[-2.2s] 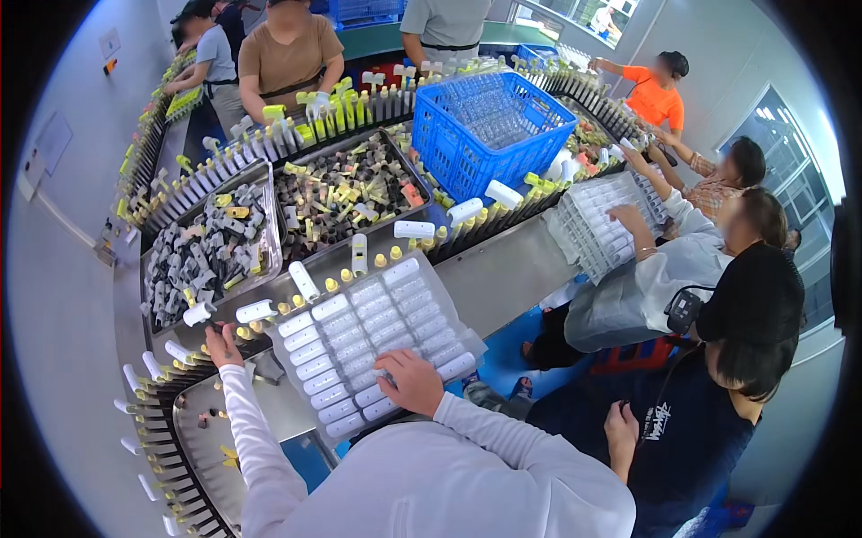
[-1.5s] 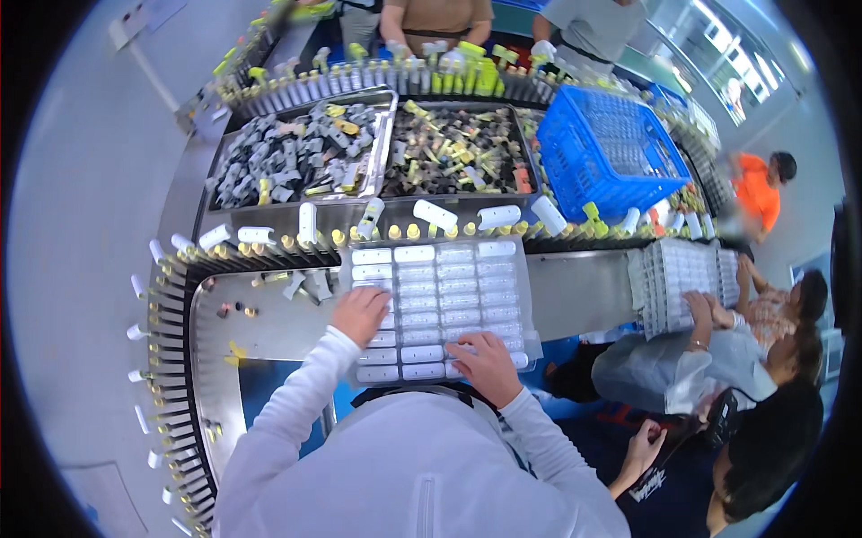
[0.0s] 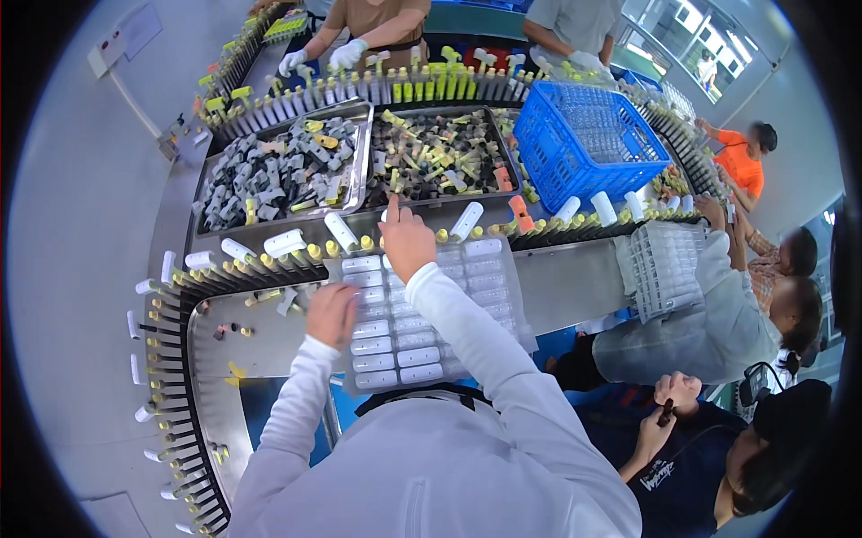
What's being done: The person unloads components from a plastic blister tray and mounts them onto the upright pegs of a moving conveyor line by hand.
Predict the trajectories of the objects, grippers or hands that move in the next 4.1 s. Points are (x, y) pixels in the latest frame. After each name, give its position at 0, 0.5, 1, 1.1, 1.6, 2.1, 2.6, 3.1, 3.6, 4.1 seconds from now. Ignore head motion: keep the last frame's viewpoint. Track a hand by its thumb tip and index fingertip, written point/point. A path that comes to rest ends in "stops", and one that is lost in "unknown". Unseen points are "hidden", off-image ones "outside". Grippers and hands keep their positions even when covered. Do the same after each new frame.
white plastic shell: (389, 215) (347, 236) (347, 236) (347, 236) (347, 236) hidden hidden hidden hidden hidden
white plastic shell: hidden (381, 292) (395, 220) (375, 229) (309, 236) (216, 262) (216, 262) hidden hidden hidden
white plastic shell: hidden hidden hidden hidden (624, 215) (540, 194) (392, 248) (392, 248) (392, 248) hidden
white plastic shell: hidden hidden hidden hidden hidden hidden (472, 249) (469, 249) (447, 298) (449, 298)
white plastic shell: hidden hidden hidden hidden hidden hidden (364, 264) (364, 264) (357, 268) (446, 234)
left hand: (354, 305)/(353, 292) (384, 301)/(381, 283) (398, 229)/(395, 211) (380, 240)/(376, 219) (324, 255)/(310, 225) (377, 291)/(373, 265) (365, 285)/(354, 256) (366, 282)/(356, 257) (358, 275)/(350, 256) (449, 242)/(441, 231)
right hand: (377, 233)/(396, 204) (408, 377)/(409, 366) (409, 369)/(406, 355) (411, 368)/(409, 354) (521, 239)/(520, 225) (486, 229)/(489, 197) (468, 265)/(477, 247) (465, 260)/(480, 242) (436, 307)/(444, 289) (436, 308)/(445, 289)

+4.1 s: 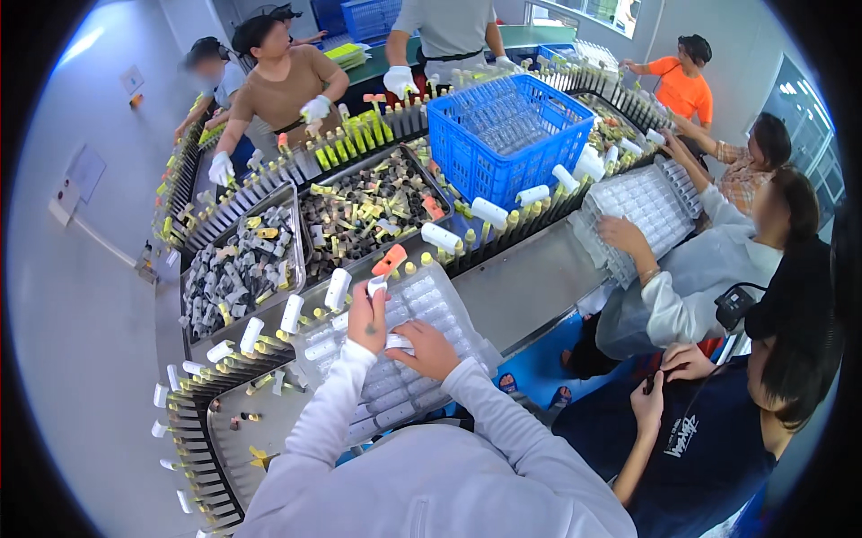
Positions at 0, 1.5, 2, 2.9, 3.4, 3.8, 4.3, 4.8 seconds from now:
white plastic shell: (399, 342) (408, 332) (401, 326) (470, 216) (418, 245) (380, 268) stops
white plastic shell: hidden (352, 318) (351, 318) (349, 319) (349, 316) (348, 305) (430, 226) (378, 257)
white plastic shell: (471, 379) (471, 379) (471, 379) (471, 379) (471, 379) (465, 380) (460, 381) (531, 227)
left hand: (380, 292)/(374, 283) (350, 343)/(341, 328) (351, 335)/(337, 309) (354, 331)/(338, 317) (352, 329)/(338, 316) (348, 314)/(340, 297) (433, 233)/(415, 233) (384, 267)/(368, 269)
right hand: (390, 354)/(395, 334) (405, 341)/(409, 323) (395, 337)/(403, 322) (469, 223)/(468, 207) (417, 259)/(421, 234) (463, 385)/(460, 381) (463, 389)/(454, 377) (536, 215)/(537, 221)

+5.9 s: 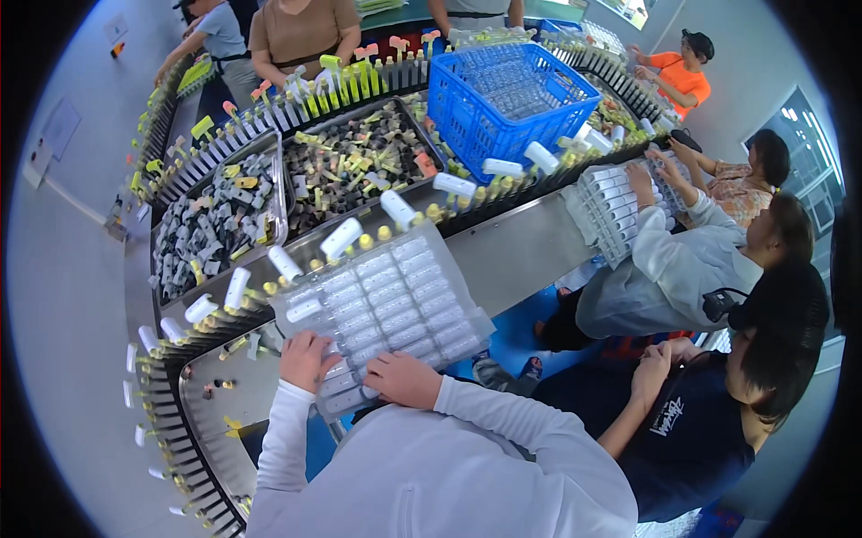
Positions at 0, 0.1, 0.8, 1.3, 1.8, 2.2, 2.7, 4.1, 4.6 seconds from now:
white plastic shell: (372, 390) (374, 386) (518, 155) (349, 245) (349, 245) (349, 245) hidden hidden hidden
white plastic shell: hidden hidden (342, 316) (290, 328) (267, 350) (279, 348) (394, 230) hidden hidden
left hand: (336, 361)/(328, 344) (334, 354)/(326, 336) (346, 318)/(337, 303) (286, 332)/(288, 314) (270, 350)/(259, 333) (265, 348)/(272, 328) (392, 244)/(404, 220) (359, 415)/(359, 401) (361, 412)/(347, 386)
right hand: (382, 397)/(374, 383) (380, 391)/(372, 376) (512, 160)/(512, 143) (366, 295)/(362, 274) (315, 342)/(304, 323) (305, 329)/(294, 310) (302, 328)/(297, 316) (369, 341)/(366, 329) (373, 340)/(368, 328)

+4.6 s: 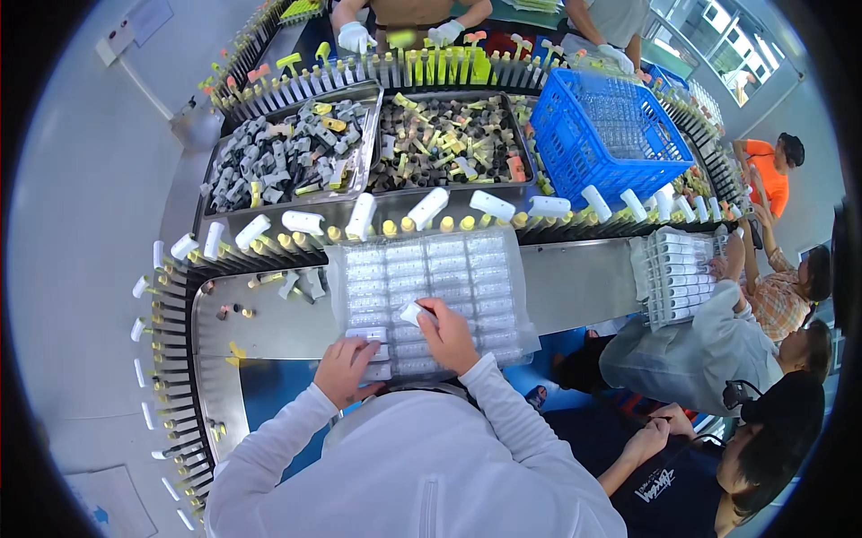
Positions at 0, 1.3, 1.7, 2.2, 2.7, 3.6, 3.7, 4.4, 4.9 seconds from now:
white plastic shell: (415, 315) (438, 301) (441, 298) (438, 299) (551, 259) (589, 194) (589, 197) (578, 204) (578, 204)
bunch of white plastic shells: (366, 343) (382, 306) (395, 302) (398, 306) (396, 304) (397, 304) (397, 305) (413, 324) (406, 330)
white plastic shell: hidden hidden hidden hidden hidden hidden hidden (416, 298) (490, 255)
left hand: (380, 386)/(377, 357) (396, 327)/(386, 280) (409, 320)/(388, 268) (408, 318)/(397, 272) (407, 319)/(393, 276) (410, 317)/(398, 275) (411, 318)/(399, 276) (419, 338)/(428, 313) (410, 339)/(413, 308)
right hand: (422, 321)/(421, 308) (450, 293)/(437, 289) (444, 301)/(440, 287) (438, 304)/(436, 287) (535, 271)/(552, 254) (585, 197)/(598, 189) (583, 199)/(596, 189) (423, 298)/(415, 282) (416, 309)/(409, 290)

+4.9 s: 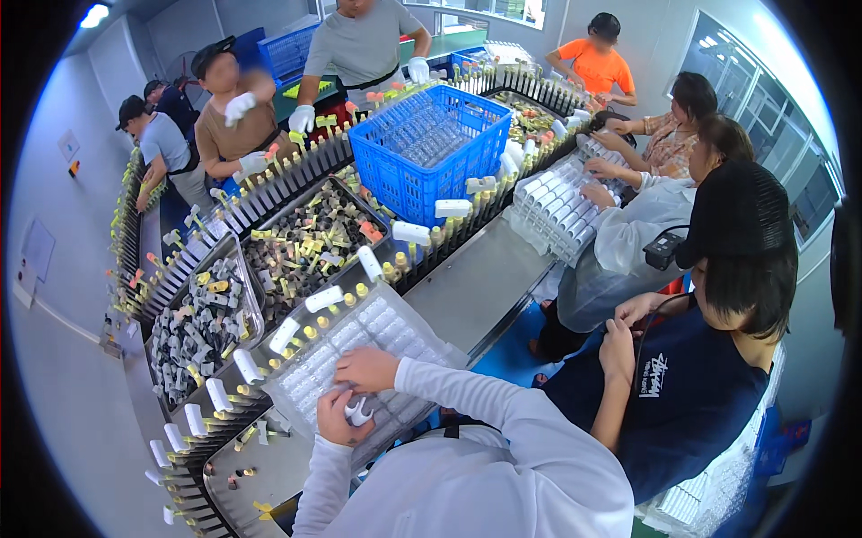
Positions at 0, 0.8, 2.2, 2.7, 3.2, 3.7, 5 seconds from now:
bunch of white plastic shells: (358, 412) (351, 392) (370, 312) (378, 248) (320, 290) (277, 332) hidden
white plastic shell: (375, 316) (422, 221) hidden hidden hidden hidden hidden
white plastic shell: hidden hidden (404, 334) (405, 331) (479, 220) (480, 181) hidden
left hand: (368, 416)/(349, 392) (362, 398)/(337, 377) (372, 307)/(375, 297) (388, 253)/(373, 250) (335, 298)/(314, 292) (290, 339)/(275, 328) (308, 425)/(296, 413)
right hand: (354, 391)/(339, 380) (421, 232)/(428, 216) (403, 339)/(406, 323) (404, 338)/(405, 323) (480, 228)/(477, 221) (481, 188)/(470, 178) (422, 323)/(434, 310)

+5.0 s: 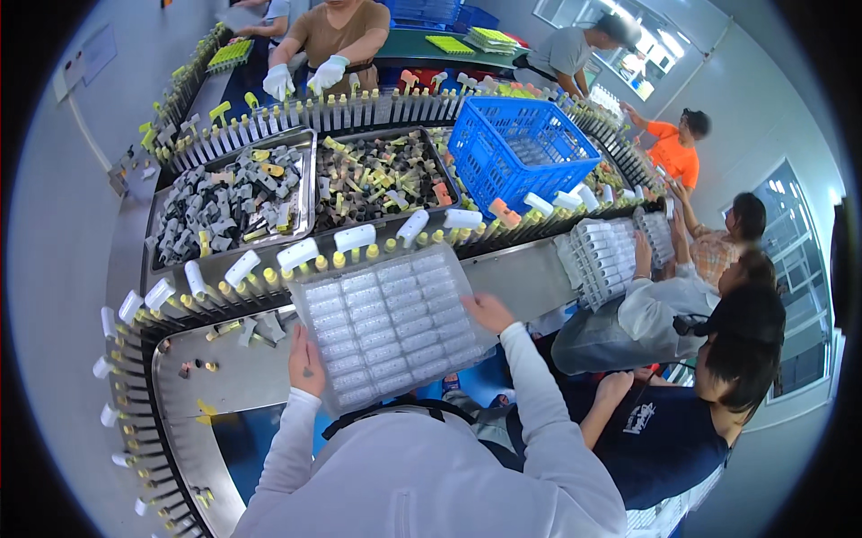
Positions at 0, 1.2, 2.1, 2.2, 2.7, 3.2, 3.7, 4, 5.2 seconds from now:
clear plastic blister tray: (391, 327) outside (622, 513) hidden hidden hidden hidden hidden hidden
white plastic shell: hidden (367, 284) (268, 253) (258, 258) (182, 299) (144, 313) hidden hidden hidden
left hand: (312, 342)/(303, 325) (373, 300)/(362, 290) (268, 251)/(255, 251) (258, 257)/(247, 252) (173, 291)/(173, 284) (141, 317)/(131, 313) (121, 345)/(118, 328) (123, 327)/(123, 316) (126, 401)/(127, 412)
right hand: (464, 295)/(476, 289) outside (457, 327)/(460, 317) (440, 311)/(441, 303) (412, 313)/(411, 307) (412, 313)/(411, 309) (413, 311)/(411, 307) (423, 312)/(421, 309) (385, 284)/(385, 268)

